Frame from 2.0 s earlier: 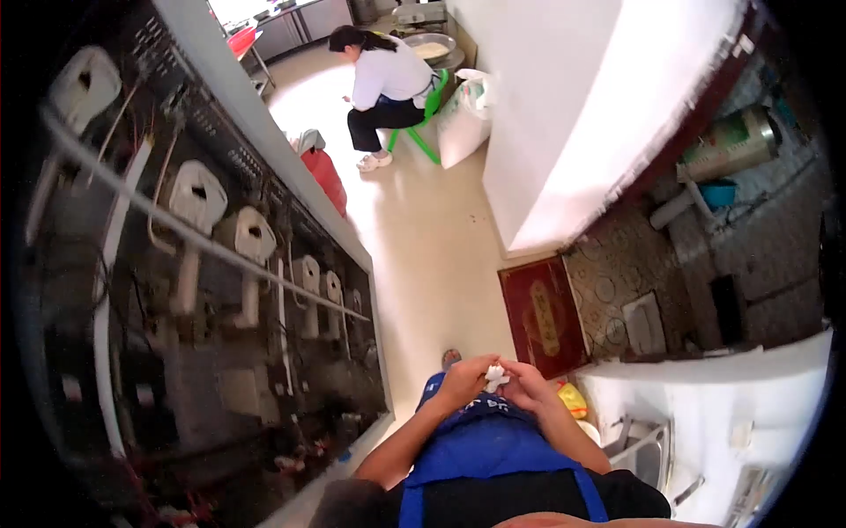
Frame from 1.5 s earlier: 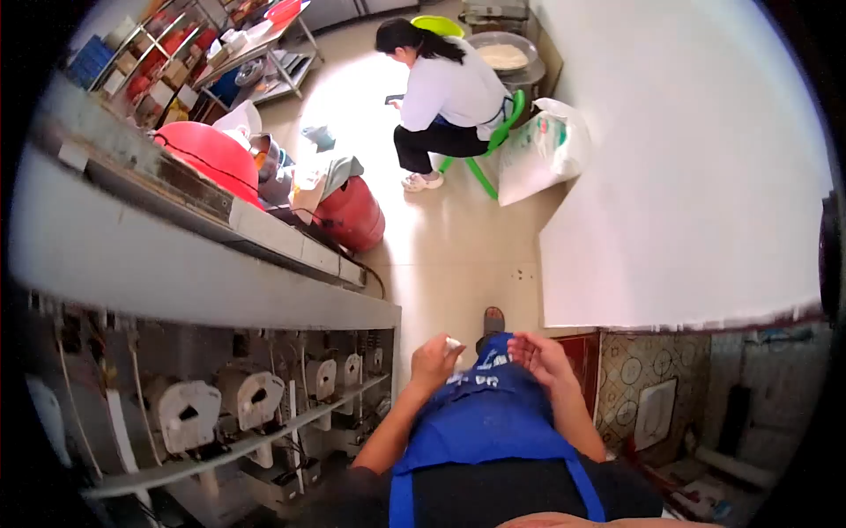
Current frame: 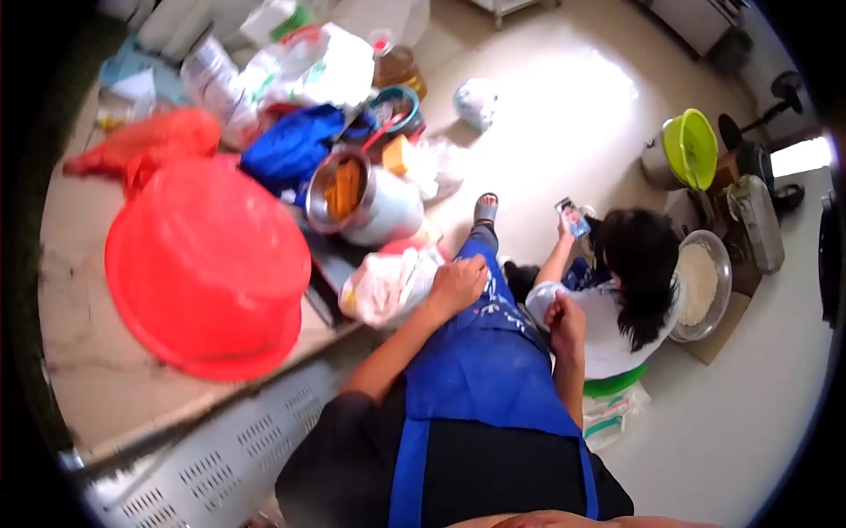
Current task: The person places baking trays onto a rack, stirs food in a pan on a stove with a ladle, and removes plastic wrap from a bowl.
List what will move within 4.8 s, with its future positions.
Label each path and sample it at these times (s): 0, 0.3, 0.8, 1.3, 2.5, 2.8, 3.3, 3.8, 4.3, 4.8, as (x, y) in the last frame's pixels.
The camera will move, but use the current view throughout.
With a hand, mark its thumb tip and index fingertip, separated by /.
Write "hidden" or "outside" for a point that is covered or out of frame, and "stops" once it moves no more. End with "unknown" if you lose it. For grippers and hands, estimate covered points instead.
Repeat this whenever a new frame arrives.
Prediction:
crumpled white tissue: hidden hidden (499, 25) (586, 3) hidden hidden hidden hidden hidden hidden
left hand: (486, 269)/(478, 269) (499, 170)/(492, 169) (498, 28)/(500, 24) (592, 4)/(583, 3) outside outside outside outside outside outside
right hand: (560, 292)/(559, 308) (554, 192)/(553, 202) (571, 67)/(569, 74) (629, 25)/(628, 27) outside unknown

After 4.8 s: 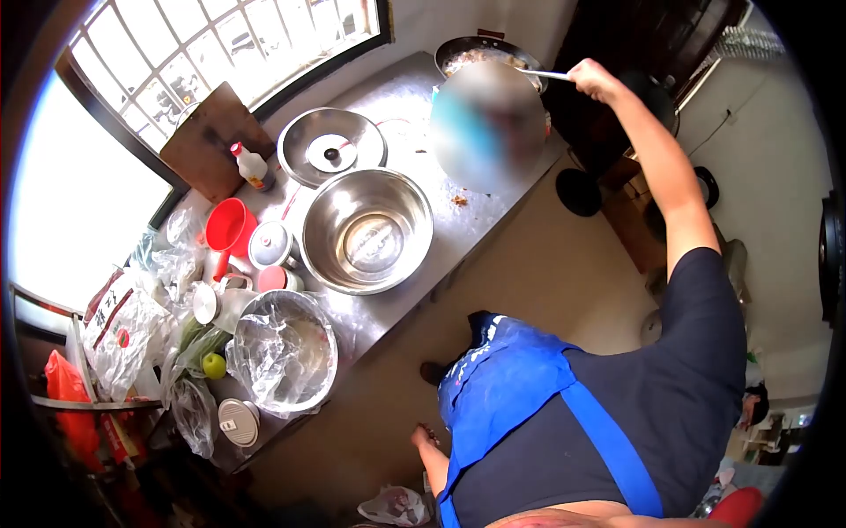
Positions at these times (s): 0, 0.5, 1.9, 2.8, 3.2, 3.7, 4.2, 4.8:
long-handled metal ladle: (538, 73) (558, 66) (522, 93) (538, 80) (550, 68) (531, 61) (508, 77) (488, 67)
left hand: (422, 423)/(427, 423) (436, 418)/(444, 423) (510, 129)/(499, 134) (516, 218)/(509, 217) (455, 327)/(452, 329) (475, 314)/(474, 311) (514, 122)/(491, 117) (509, 127)/(493, 119)
right hand: (570, 76)/(570, 83) (593, 47)/(584, 48) (539, 108)/(538, 114) (563, 90)/(559, 96) (586, 73)/(589, 86) (575, 37)/(563, 33) (534, 63)/(534, 62) (518, 73)/(520, 73)

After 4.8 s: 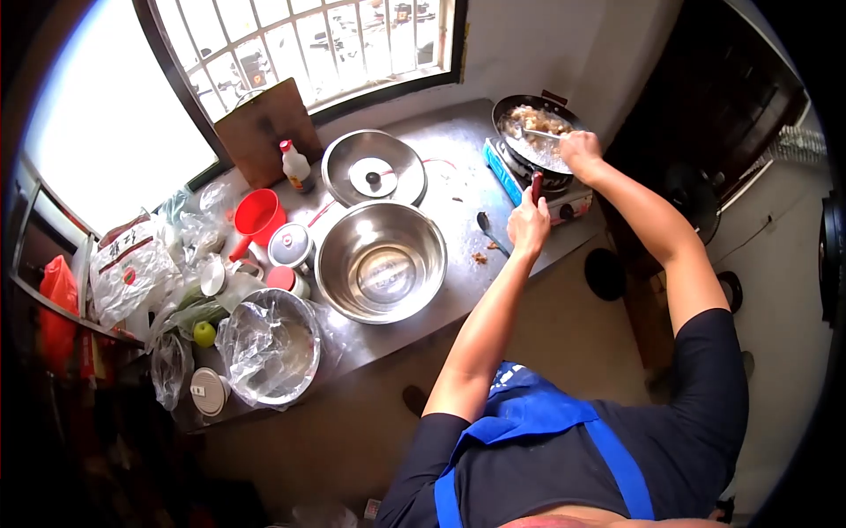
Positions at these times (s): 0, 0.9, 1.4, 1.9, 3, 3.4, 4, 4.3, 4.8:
long-handled metal ladle: (539, 133) (599, 152) (609, 144) (595, 165) (582, 167) (581, 158) (589, 144) (591, 136) (571, 129)
left hand: (543, 199)/(529, 187) (544, 236)/(517, 210) (547, 209)/(529, 191) (540, 206)/(531, 201) (545, 216)/(524, 197) (505, 317)/(502, 311) (490, 320)/(488, 319) (545, 231)/(518, 201) (545, 205)/(530, 189)
right hand: (567, 145)/(569, 146) (640, 163)/(641, 175) (650, 138)/(650, 144) (624, 175)/(623, 173) (600, 188)/(596, 197) (611, 179)/(604, 187) (609, 165)/(609, 178) (607, 155)/(606, 164) (592, 142)/(588, 143)

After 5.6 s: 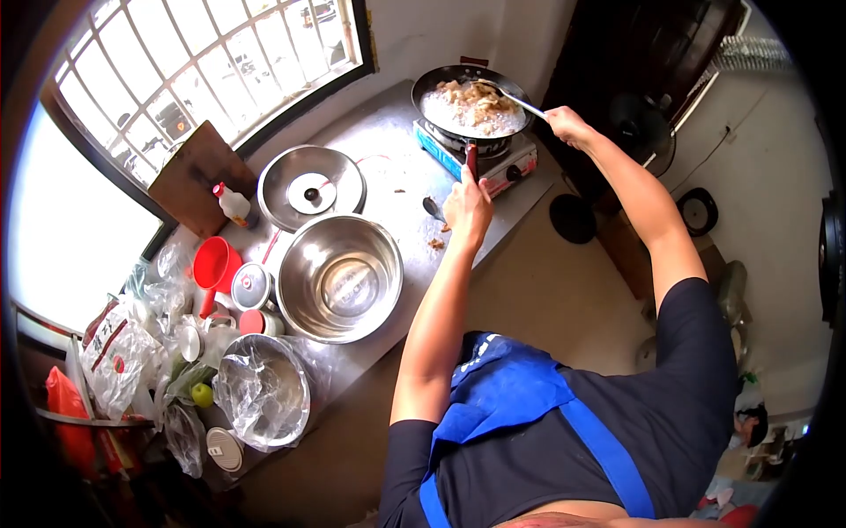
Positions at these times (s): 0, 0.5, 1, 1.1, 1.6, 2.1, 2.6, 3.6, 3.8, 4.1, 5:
long-handled metal ladle: (517, 100) (525, 97) (531, 125) (528, 121) (529, 83) (542, 93) (525, 102) (506, 77) (494, 82) (471, 95) (446, 104)
right hand: (548, 118)/(548, 129) (551, 115)/(551, 122) (557, 145)/(559, 152) (556, 143)/(555, 151) (571, 85)/(567, 81) (577, 86)/(570, 84) (562, 116)/(555, 108) (551, 68)/(544, 63) (537, 69)/(530, 64) (517, 72)/(506, 67) (462, 117)/(467, 118)

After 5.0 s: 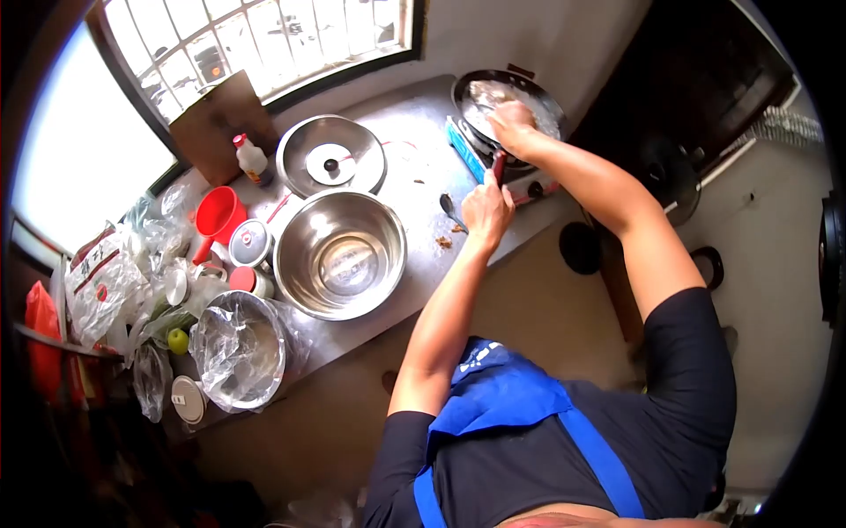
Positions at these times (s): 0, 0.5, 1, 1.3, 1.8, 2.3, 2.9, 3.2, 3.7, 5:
long-handled metal ladle: (486, 106) (532, 106) (572, 110) (582, 122) (561, 138) (545, 148) (537, 139) (548, 130) (560, 124) (522, 141)
right hand: (500, 122)/(505, 124) (562, 116)/(564, 115) (612, 128)/(609, 135) (631, 123)/(628, 129) (597, 144)/(591, 143) (570, 169)/(567, 162) (558, 157)/(553, 159) (583, 141)/(589, 149) (613, 117)/(605, 119) (539, 159)/(540, 155)

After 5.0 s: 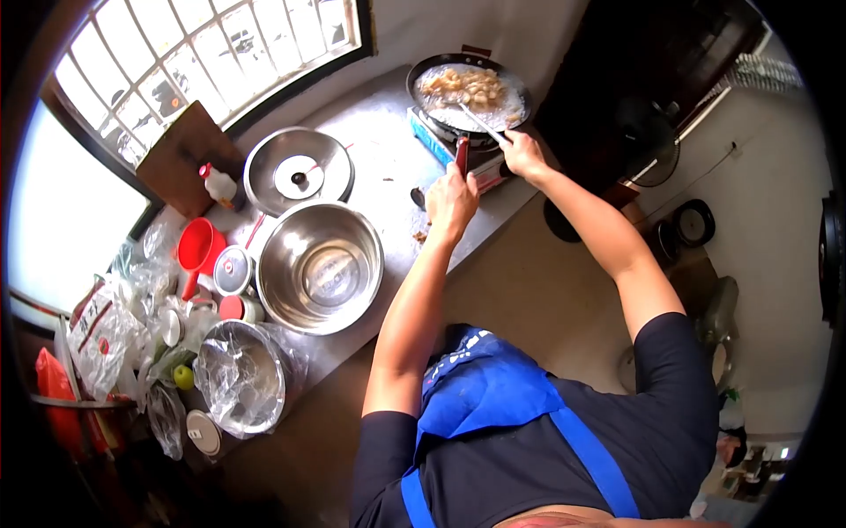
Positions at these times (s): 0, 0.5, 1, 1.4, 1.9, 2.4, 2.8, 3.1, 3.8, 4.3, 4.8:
long-handled metal ladle: (482, 124) (499, 115) (506, 80) (503, 96) (511, 115) (533, 81) (540, 84) (535, 93) (506, 120) (510, 121) (532, 110)
left hand: (472, 175)/(457, 178) (466, 231)/(450, 221) (397, 369)/(399, 378) (384, 382)/(385, 390) (381, 386)/(381, 393) (446, 310)/(440, 290) (487, 185)/(446, 157) (472, 175)/(458, 162) stops
right hand: (502, 141)/(504, 136) (536, 133)/(534, 138) (538, 96)/(539, 104) (525, 114)/(533, 122) (548, 130)/(544, 138) (581, 73)/(573, 72) (579, 58)/(577, 59) (574, 73)/(569, 74) (528, 134)/(533, 144) (533, 141)/(532, 142) (567, 127)/(572, 138)

